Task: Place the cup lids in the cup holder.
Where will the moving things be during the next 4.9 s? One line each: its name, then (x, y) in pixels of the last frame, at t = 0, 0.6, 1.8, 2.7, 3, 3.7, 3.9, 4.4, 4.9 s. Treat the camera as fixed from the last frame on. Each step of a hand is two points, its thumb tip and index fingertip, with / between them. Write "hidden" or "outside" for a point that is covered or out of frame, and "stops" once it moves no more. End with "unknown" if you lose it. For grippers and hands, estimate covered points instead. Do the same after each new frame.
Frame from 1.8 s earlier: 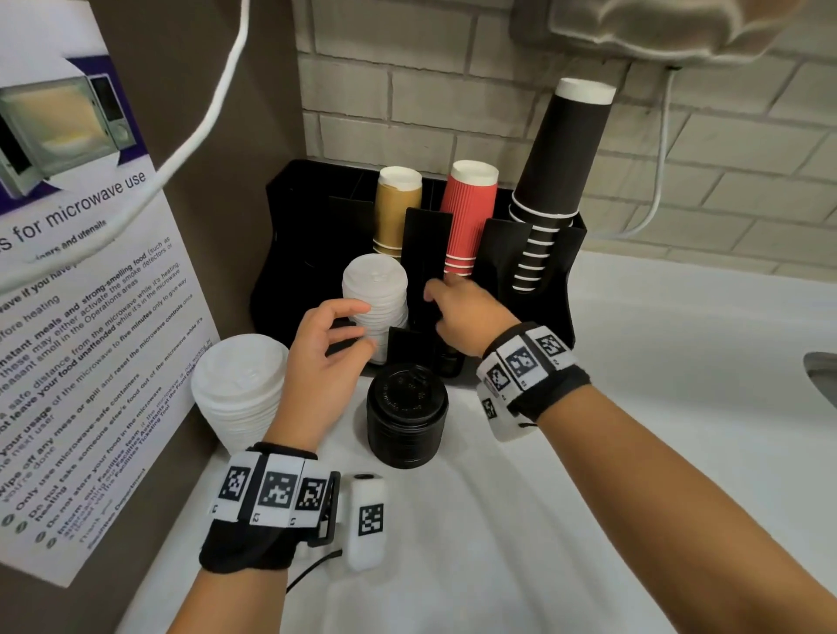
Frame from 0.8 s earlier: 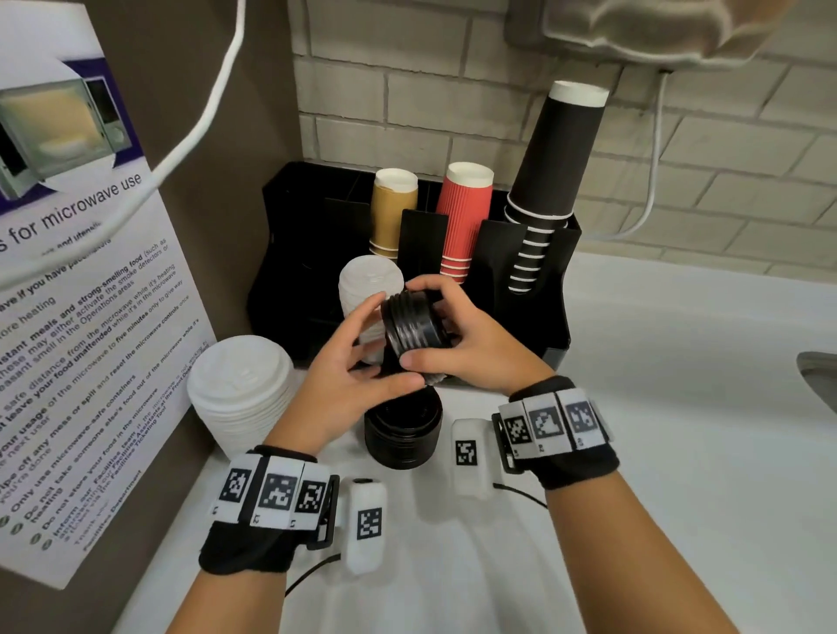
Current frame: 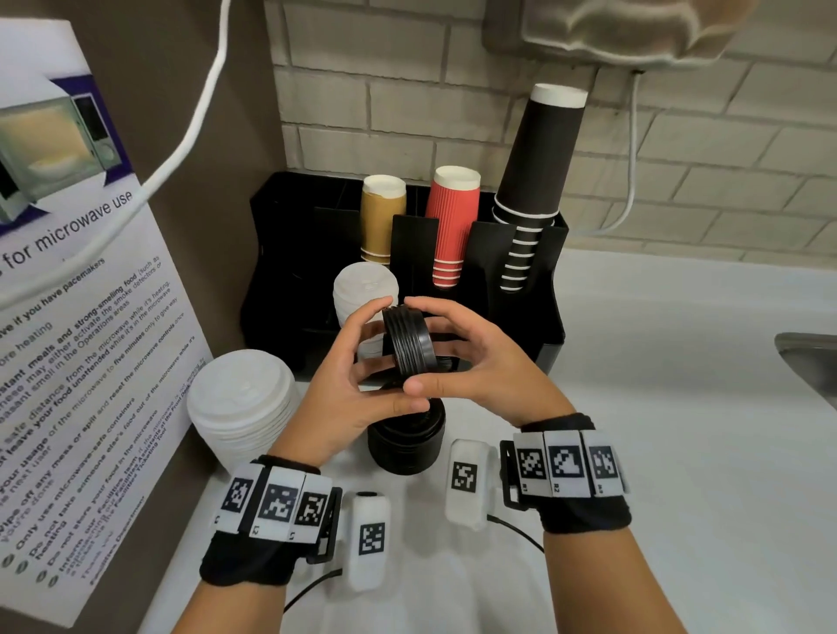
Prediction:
small bunch of black lids: (409, 345) (441, 308) (434, 323) hidden hidden hidden hidden hidden hidden
small bunch of black lids: hidden (405, 409) (405, 409) (419, 348) (424, 351) (452, 315) (466, 280) (437, 321) (437, 320)
left hand: (428, 406)/(395, 297) (401, 373)/(374, 295) (380, 352)/(377, 322) (415, 394)/(384, 311) (431, 402)/(405, 313) (422, 368)/(387, 298) (397, 349)/(377, 309) (391, 357)/(384, 325) (381, 354)/(377, 324)
right hand: (406, 386)/(406, 302) (425, 337)/(451, 271) (423, 339)/(419, 299) (403, 373)/(408, 309) (423, 375)/(417, 306) (437, 338)/(449, 279) (454, 311)/(458, 250) (443, 358)/(417, 296) (433, 342)/(422, 301)

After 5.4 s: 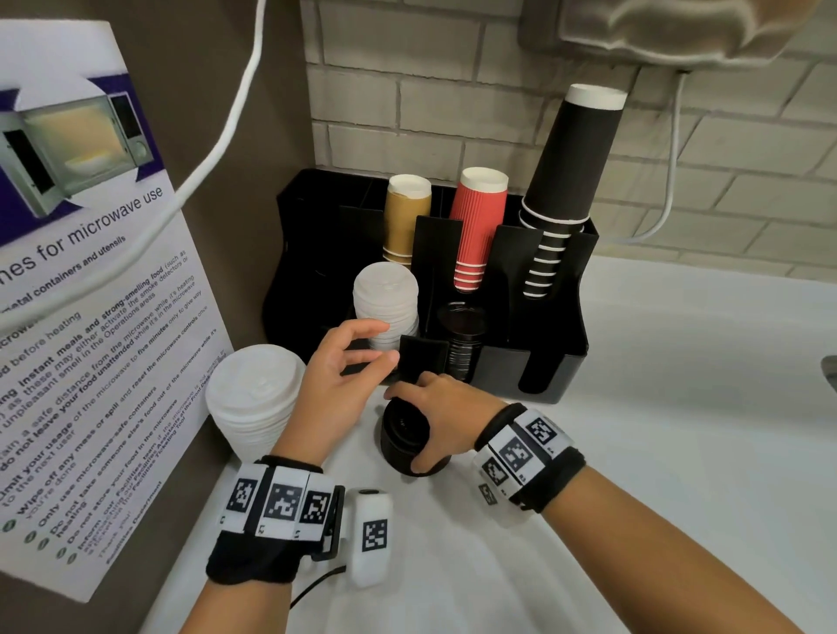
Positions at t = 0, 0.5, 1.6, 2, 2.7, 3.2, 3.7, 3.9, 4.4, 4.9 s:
small bunch of black lids: (405, 424) (427, 363) (483, 290) (457, 311) (465, 314) (465, 314) hidden hidden hidden hidden
small bunch of black lids: hidden hidden (418, 424) (418, 424) (418, 424) (404, 428) (434, 356) (442, 358) (441, 354) (462, 301)
left hand: (391, 353)/(387, 325) (436, 400)/(409, 319) (404, 357)/(385, 313) (386, 358)/(370, 318) (389, 354)/(375, 315) (387, 352)/(376, 316) (444, 419)/(419, 314) (448, 418)/(421, 311) (456, 420)/(424, 309) (404, 350)/(389, 321)
right hand: (412, 473)/(387, 395) (416, 404)/(417, 327) (465, 320)/(479, 257) (464, 343)/(441, 292) (401, 399)/(400, 359) (409, 477)/(384, 403) (421, 392)/(420, 319) (435, 388)/(430, 314) (427, 392)/(431, 315) (465, 336)/(444, 282)

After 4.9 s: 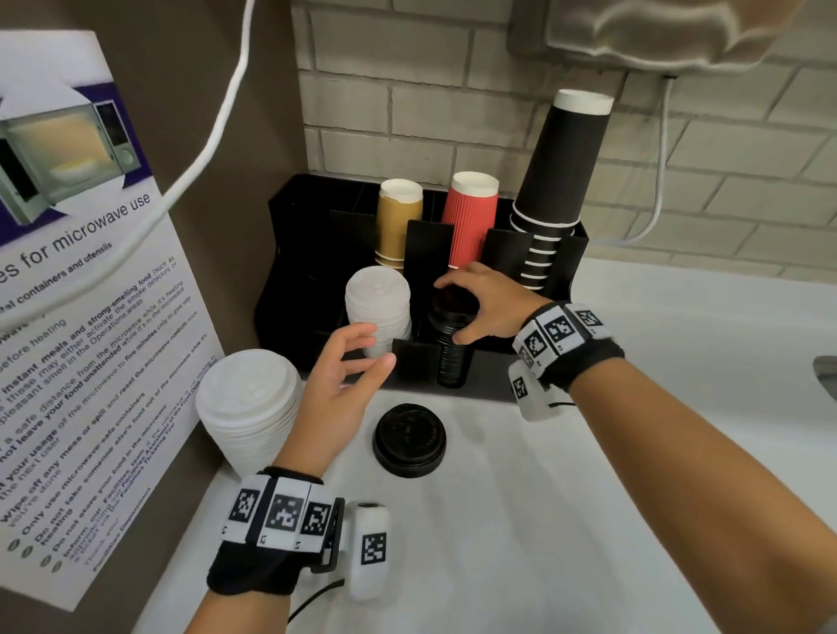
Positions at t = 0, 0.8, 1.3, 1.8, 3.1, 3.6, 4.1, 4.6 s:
stack of black lids: (409, 441) (409, 441) (399, 439) (438, 375) (453, 305) (449, 313) stops
left hand: (394, 354)/(380, 325) (382, 351)/(381, 324) (380, 353)/(380, 327) (440, 433)/(424, 325) (416, 383)/(397, 320) (426, 378)/(410, 321) (435, 375)/(413, 324) (430, 383)/(412, 326)
right hand: (457, 340)/(436, 286) (401, 396)/(397, 369) (404, 480)/(380, 411) (417, 413)/(420, 325) (457, 333)/(442, 282) (455, 346)/(440, 291) (458, 340)/(445, 299) (458, 337)/(444, 302)

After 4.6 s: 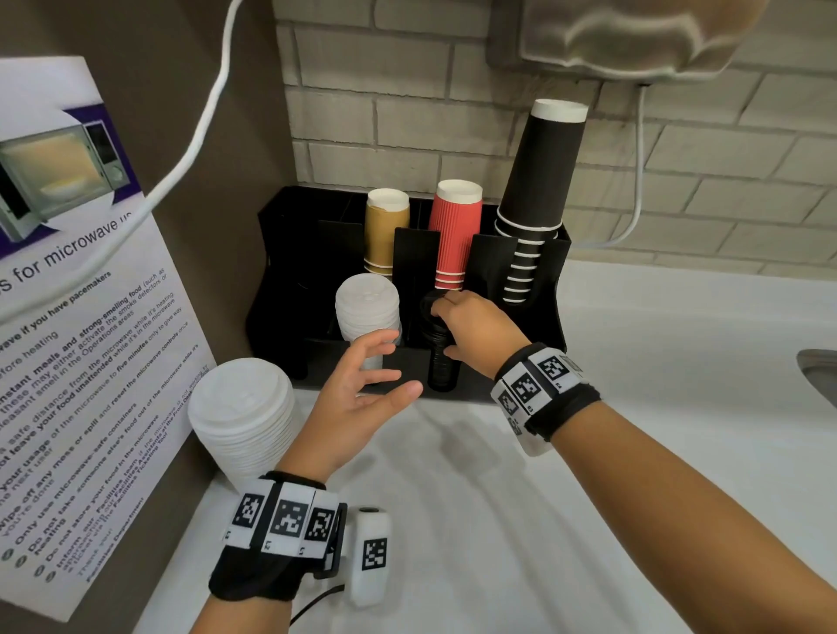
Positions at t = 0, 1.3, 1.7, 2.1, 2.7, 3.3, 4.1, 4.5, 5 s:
tall stack of large white lids: (245, 418) (268, 423) (293, 420) (420, 413) (436, 418) (427, 423) stops
small bunch of white lids: hidden hidden hidden hidden (425, 374) (422, 338) (460, 314) (511, 325) (511, 385)
left hand: (417, 385)/(399, 331) (281, 392)/(265, 344) (306, 393)/(297, 368) (433, 387)/(420, 361) (385, 335)/(396, 333) (428, 392)/(385, 315) (438, 369)/(393, 287) (376, 351)/(365, 318) (379, 360)/(375, 334)
right hand: (447, 341)/(433, 307) (294, 473)/(293, 385) (290, 464)/(295, 371) (405, 441)/(422, 354) (410, 416)/(409, 338) (407, 368)/(425, 298) (449, 341)/(447, 269) (514, 362)/(518, 307) (511, 389)/(496, 344)

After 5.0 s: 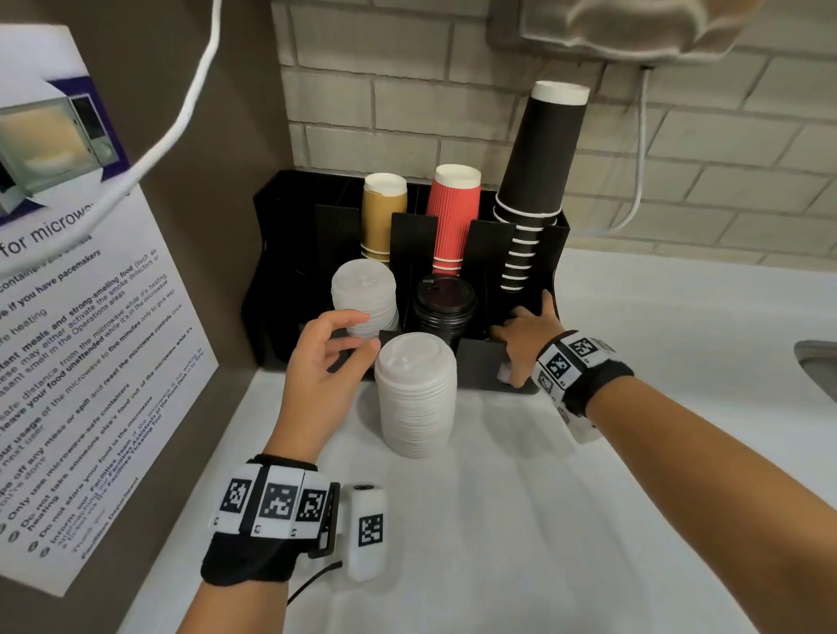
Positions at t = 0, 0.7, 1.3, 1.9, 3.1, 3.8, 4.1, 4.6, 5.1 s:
small bunch of white lids: (506, 371) (512, 355) (512, 355) hidden hidden hidden hidden hidden hidden
small bunch of white lids: (416, 359) (403, 363) (417, 324) (427, 333) (501, 345) (511, 348) stops
small bunch of white lids: hidden hidden hidden hidden (417, 366) (407, 368) (403, 372) (432, 333) (438, 342)
left hand: (374, 344)/(369, 318) (357, 339)/(354, 316) (423, 384)/(386, 296) (445, 383)/(406, 285) (389, 349)/(380, 317) (371, 343)/(365, 316) (368, 345)/(361, 318) (442, 383)/(409, 299) (455, 396)/(420, 301)
right hand: (507, 376)/(492, 332) (389, 401)/(409, 341) (397, 346)/(427, 310) (424, 368)/(426, 300) (512, 378)/(486, 312) (382, 400)/(407, 345) (390, 416)/(400, 352) (408, 353)/(435, 302) (433, 369)/(437, 302)

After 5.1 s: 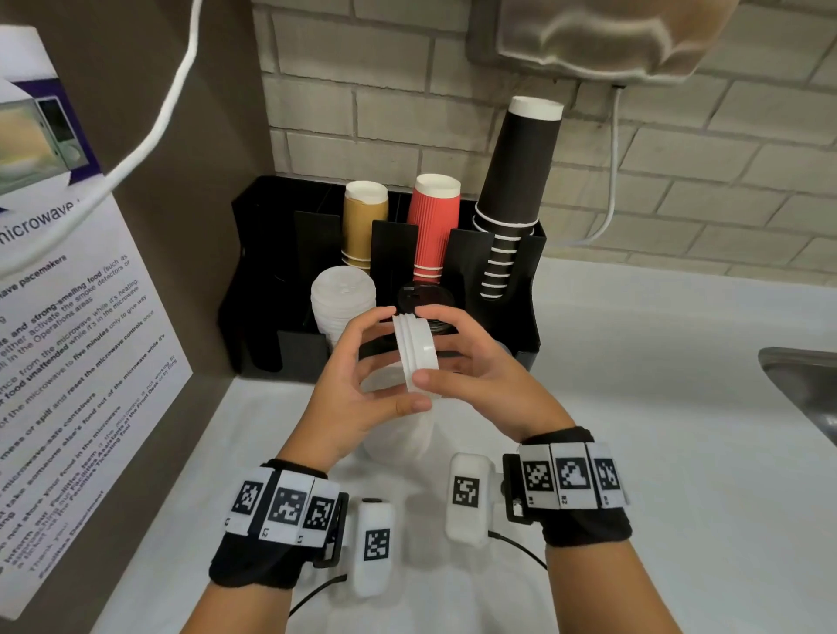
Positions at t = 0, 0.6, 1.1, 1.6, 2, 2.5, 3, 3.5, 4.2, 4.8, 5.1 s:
small bunch of white lids: (415, 350) (473, 306) (482, 339) (481, 347) (481, 343) (489, 346) (489, 346) (489, 346) (489, 346) hidden hidden
small bunch of white lids: hidden hidden (396, 384) (396, 384) (396, 384) (384, 388) (394, 357) (420, 367) (519, 298) (484, 340) (483, 341)
left hand: (432, 404)/(399, 309) (402, 374)/(380, 312) (357, 348)/(354, 324) (348, 352)/(347, 329) (353, 352)/(352, 329) (350, 358)/(349, 333) (380, 367)/(355, 330) (426, 418)/(402, 322) (389, 381)/(375, 336) (362, 364)/(364, 343) (360, 362)/(361, 341)
right hand: (411, 377)/(415, 310) (451, 325)/(482, 268) (490, 371)/(480, 316) (480, 384)/(490, 348) (486, 348)/(477, 333) (370, 428)/(381, 364) (374, 390)/(393, 334) (414, 376)/(414, 319) (496, 316)/(536, 269) (485, 370)/(470, 317) (478, 374)/(481, 334)

